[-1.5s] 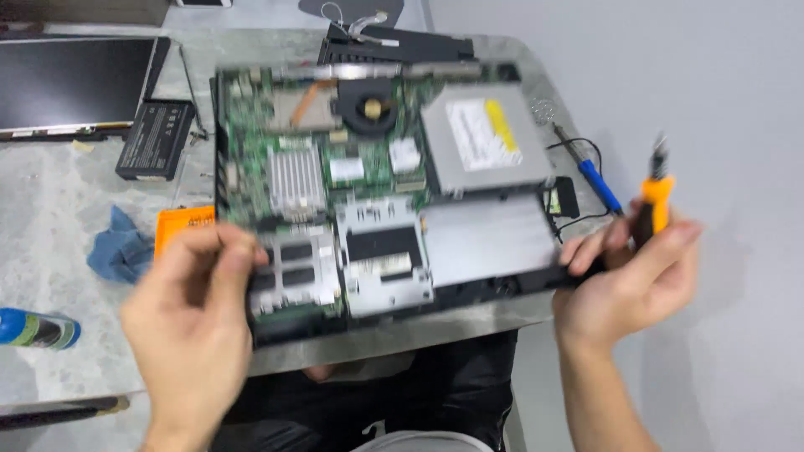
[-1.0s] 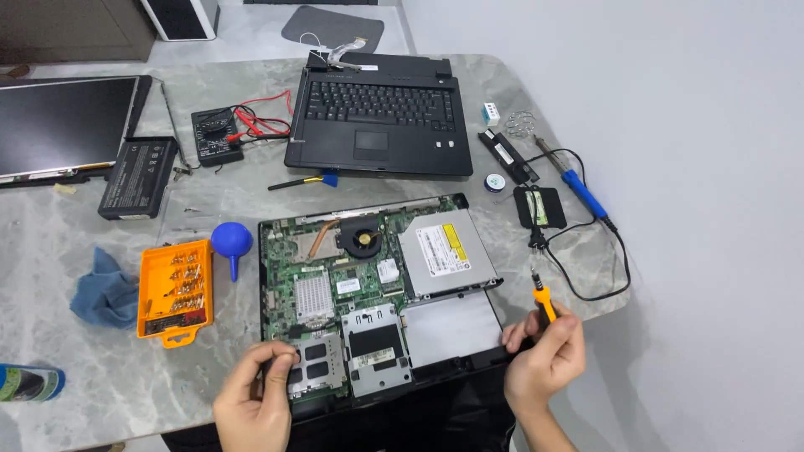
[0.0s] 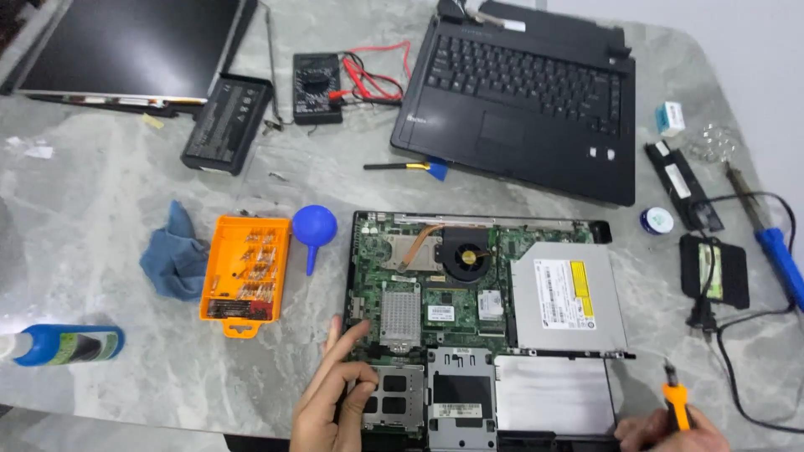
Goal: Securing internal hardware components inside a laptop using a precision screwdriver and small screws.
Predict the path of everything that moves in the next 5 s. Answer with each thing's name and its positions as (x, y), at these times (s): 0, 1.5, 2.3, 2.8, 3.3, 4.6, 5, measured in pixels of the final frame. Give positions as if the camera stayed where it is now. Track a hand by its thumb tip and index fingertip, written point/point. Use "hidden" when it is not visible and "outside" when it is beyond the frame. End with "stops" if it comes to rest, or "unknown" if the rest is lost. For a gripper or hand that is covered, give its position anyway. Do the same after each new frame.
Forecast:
open laptop base with exposed motherboard: (479, 334) (485, 297) stops
orange and black precision screwdriver: (678, 406) (407, 192) (269, 152) (301, 154) (350, 185) (244, 135) (258, 126)
blue rubber air blower bulb: (314, 229) (314, 229) (314, 229) (314, 229) (326, 238) (180, 192) (176, 190)
left hand: (364, 373)/(375, 389) (234, 194)/(247, 190) (195, 217)/(226, 191) (201, 218)/(234, 186) (289, 207)/(293, 207) (162, 158)/(140, 136) (146, 148)/(136, 134)
right hand: (667, 436)/(662, 441) (428, 198)/(417, 175) (278, 160)/(266, 139) (311, 163)/(300, 146) (362, 193)/(350, 174) (251, 141)/(240, 125) (268, 136)/(260, 115)

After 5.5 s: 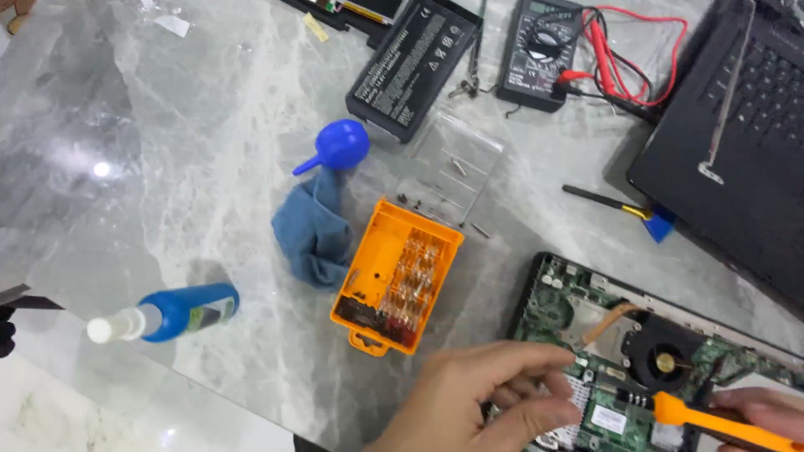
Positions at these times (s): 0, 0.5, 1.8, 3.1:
orange and black precision screwdriver: (697, 418) (672, 449) outside outside
left hand: (571, 408)/(577, 361) (618, 451)/(624, 433) outside outside
right hand: (749, 401)/(716, 395) outside/(684, 436) outside outside

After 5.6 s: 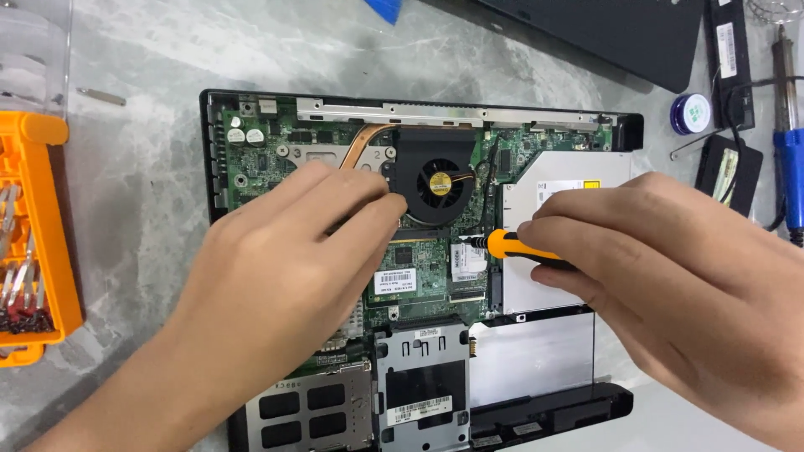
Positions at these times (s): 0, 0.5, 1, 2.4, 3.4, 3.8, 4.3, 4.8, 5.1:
orange and black precision screwdriver: hidden hidden (501, 251) (528, 252) (510, 248) (519, 250) (511, 254) (512, 250) (516, 248)
left hand: (374, 210)/(390, 213) (366, 209)/(388, 215) (361, 204)/(380, 218) (349, 206)/(381, 218) (357, 205)/(381, 217) (350, 204)/(379, 216) stops

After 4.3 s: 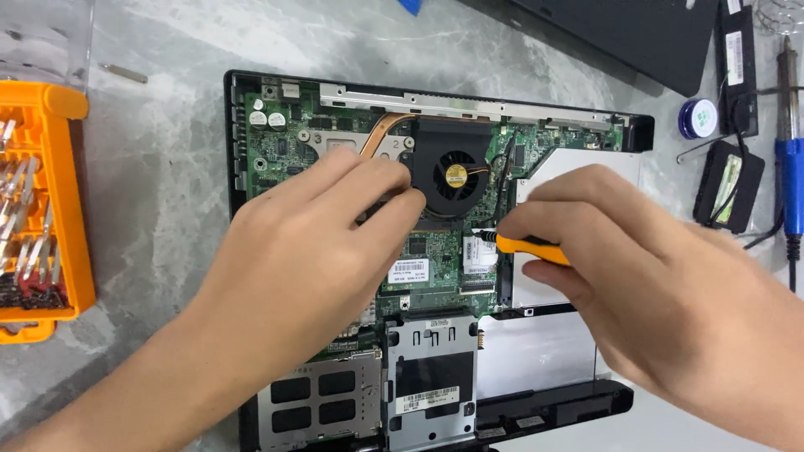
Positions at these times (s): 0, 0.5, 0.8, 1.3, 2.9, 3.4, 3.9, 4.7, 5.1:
orange and black precision screwdriver: (528, 246) (527, 243) (531, 241) (632, 231) hidden hidden hidden outside outside
left hand: (370, 194)/(400, 204) (375, 195)/(402, 206) (371, 196)/(401, 206) (385, 196)/(405, 207) outside outside outside unknown
right hand: (542, 269)/(510, 234) (524, 272)/(523, 226) (536, 267)/(546, 235) (676, 225)/(637, 215) unknown

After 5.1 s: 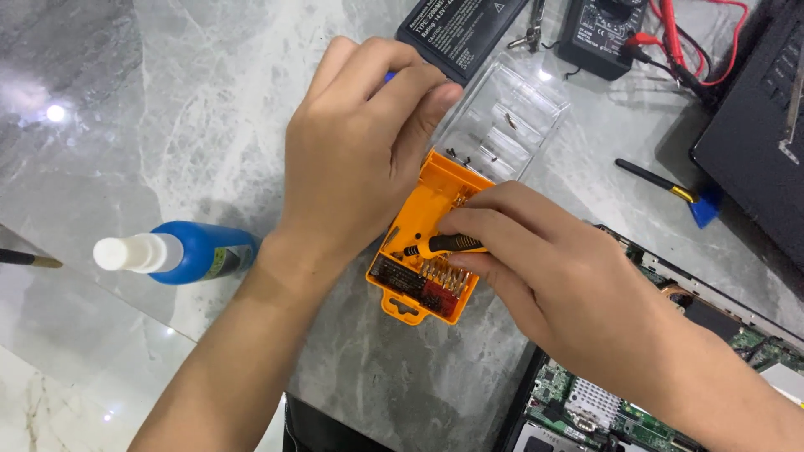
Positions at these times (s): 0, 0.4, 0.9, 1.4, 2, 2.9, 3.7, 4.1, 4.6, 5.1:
open laptop base with exposed motherboard: (653, 395) (653, 395) (653, 395) (653, 395) (653, 395) (653, 395) (653, 395) (653, 395) (653, 395) (636, 408)
orange and black precision screwdriver: (447, 244) (550, 252) outside outside outside outside outside outside outside outside
left hand: (453, 84)/(438, 90) (463, 100)/(468, 107) outside outside outside outside outside outside outside (586, 369)/(586, 359)
right hand: (467, 253)/(442, 225) (570, 266)/(556, 230) outside outside outside outside outside outside outside outside

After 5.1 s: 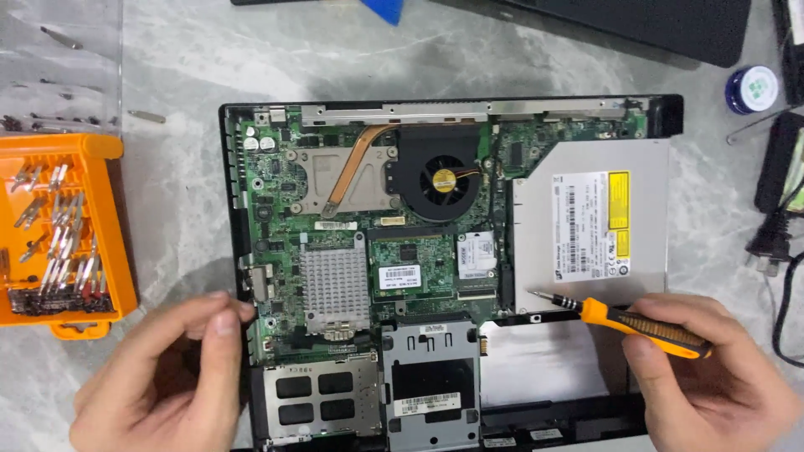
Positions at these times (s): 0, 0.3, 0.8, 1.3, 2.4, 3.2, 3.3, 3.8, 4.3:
open laptop base with exposed motherboard: (446, 272) (441, 273) (433, 269) (423, 268) (429, 266) (440, 277) stops
orange and black precision screwdriver: (622, 321) (606, 333) (577, 348) (578, 355) (544, 389) (597, 435) (594, 437) (589, 450) outside
left hand: (235, 301)/(231, 289) (237, 290)/(234, 279) (238, 289)/(234, 276) (231, 292)/(229, 282) (238, 290)/(237, 279) (458, 428)/(460, 378) (474, 426)/(473, 377) (481, 424)/(494, 409) (490, 431)/(499, 427)
right hand: (634, 329)/(649, 305) (614, 339)/(633, 313) (579, 365)/(597, 339) (578, 374)/(600, 342) (525, 398)/(551, 381) (628, 448)/(611, 415) outside/(611, 415) outside/(606, 427) outside/(611, 433)

